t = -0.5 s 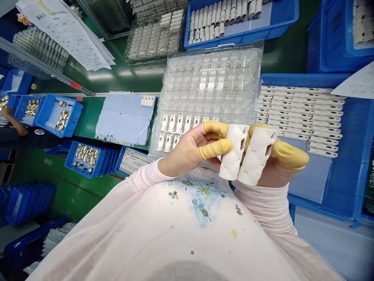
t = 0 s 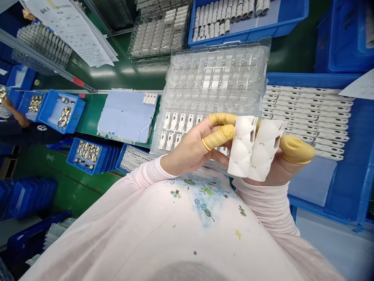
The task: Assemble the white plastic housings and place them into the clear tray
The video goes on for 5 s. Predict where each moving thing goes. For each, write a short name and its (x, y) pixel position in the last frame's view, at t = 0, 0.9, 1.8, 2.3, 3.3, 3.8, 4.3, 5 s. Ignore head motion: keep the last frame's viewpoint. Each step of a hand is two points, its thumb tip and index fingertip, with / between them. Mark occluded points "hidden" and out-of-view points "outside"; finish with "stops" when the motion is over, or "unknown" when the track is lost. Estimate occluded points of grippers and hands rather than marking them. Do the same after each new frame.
white plastic housing: hidden (260, 131) (258, 124) (246, 128) (250, 122) stops
left hand: (240, 127)/(237, 129) (216, 120)/(231, 111) (233, 124)/(233, 115) (224, 125)/(226, 117) (222, 126)/(226, 118) (222, 126)/(228, 119) (223, 124)/(229, 117) (226, 116)/(232, 111)
right hand: (289, 137)/(264, 166) (264, 117)/(257, 114) (243, 126)/(257, 113) (238, 129)/(240, 116) (262, 127)/(266, 128) unknown

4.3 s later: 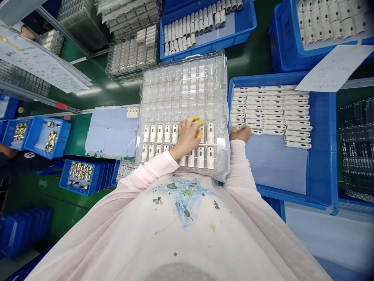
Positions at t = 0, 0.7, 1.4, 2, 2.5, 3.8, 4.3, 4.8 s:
white plastic housing: hidden hidden (228, 108) (190, 135) (182, 146) (185, 159) (181, 144) (179, 143)
white plastic housing: hidden (241, 129) (231, 122) (187, 144) (193, 155) (178, 175) (192, 151) (190, 146)
left hand: (198, 131)/(202, 124) (199, 123)/(204, 118) (209, 128)/(217, 110) (188, 140)/(197, 124) (177, 165)/(196, 151) (181, 178)/(196, 168) (180, 159)/(186, 141) (169, 148)/(191, 131)
right hand: (233, 126)/(239, 125) (235, 124)/(241, 123) (227, 124)/(245, 120) (187, 149)/(195, 146) (195, 153)/(206, 148) (174, 178)/(151, 161) (184, 156)/(179, 138) (191, 137)/(198, 143)

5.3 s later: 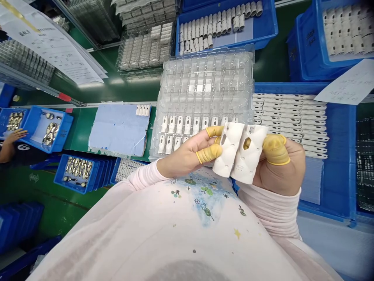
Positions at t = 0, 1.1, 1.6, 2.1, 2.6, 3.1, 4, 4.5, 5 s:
white plastic housing: (228, 149) (234, 148) (235, 150) (233, 149) (227, 148) (230, 146) (224, 123) (223, 127) (232, 103)
white plastic housing: (250, 154) hidden (256, 152) (253, 150) (244, 151) (245, 146) (241, 125) (239, 128) (258, 96)
left hand: (224, 146)/(235, 133) (232, 152)/(234, 133) (234, 146)/(233, 133) (233, 143)/(232, 133) (229, 134)/(222, 135) (220, 126)/(224, 128) (208, 120)/(217, 112) (211, 121)/(220, 113) (226, 99)/(231, 86)

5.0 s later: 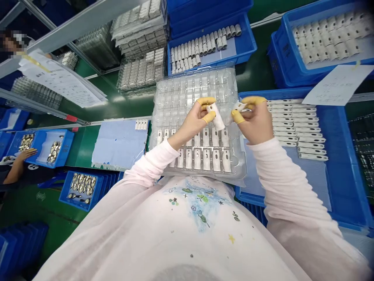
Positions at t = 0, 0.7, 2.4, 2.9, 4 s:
white plastic housing: (240, 108) (223, 114) stops
white plastic housing: hidden hidden hidden (294, 112) (213, 154)
white plastic housing: hidden hidden (256, 138) (289, 123) (222, 169)
left hand: (211, 112)/(213, 101) (211, 113)/(215, 105) (197, 143)/(201, 138) (209, 140)/(216, 130) (218, 178)/(229, 159)
right hand: (228, 114)/(240, 103) (239, 110)/(242, 101) (249, 132)/(253, 131) (271, 121)/(284, 106) (221, 168)/(224, 143)

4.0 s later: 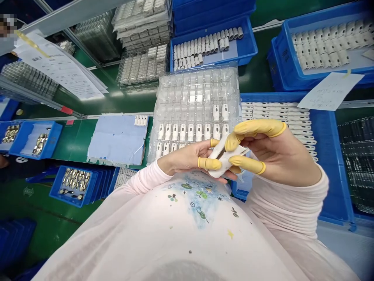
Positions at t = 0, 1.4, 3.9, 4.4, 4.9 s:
white plastic housing: (220, 148) (216, 161) (220, 148) (221, 149) (217, 145)
white plastic housing: (228, 162) (238, 177) hidden hidden (235, 148)
left hand: (225, 170)/(232, 154) (224, 188)/(239, 173) (219, 139)/(217, 134) (213, 135)/(223, 137) (215, 137)/(219, 132)
right hand: (227, 161)/(234, 134) (226, 184)/(224, 156) unknown

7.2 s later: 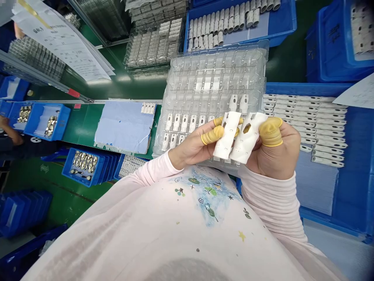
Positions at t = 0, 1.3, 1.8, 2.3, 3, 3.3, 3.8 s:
white plastic housing: (227, 136) (214, 97) (212, 103) (213, 103) (213, 103) (213, 103) hidden
white plastic housing: (248, 138) (224, 101) stops
white plastic housing: hidden (334, 153) (334, 153) (334, 153) (336, 140) (336, 135) (337, 124)
white plastic housing: (328, 162) (328, 162) (328, 162) hidden hidden hidden (290, 143)
left hand: (228, 125)/(233, 119) (211, 95)/(216, 87) (210, 102)/(213, 88) (209, 102)/(212, 93) (205, 103)/(209, 93) (205, 102)/(209, 94) (228, 111)/(233, 102)
right hand: (267, 123)/(256, 136) (224, 97)/(223, 92) (259, 92)/(267, 82) (326, 142)/(340, 144) unknown

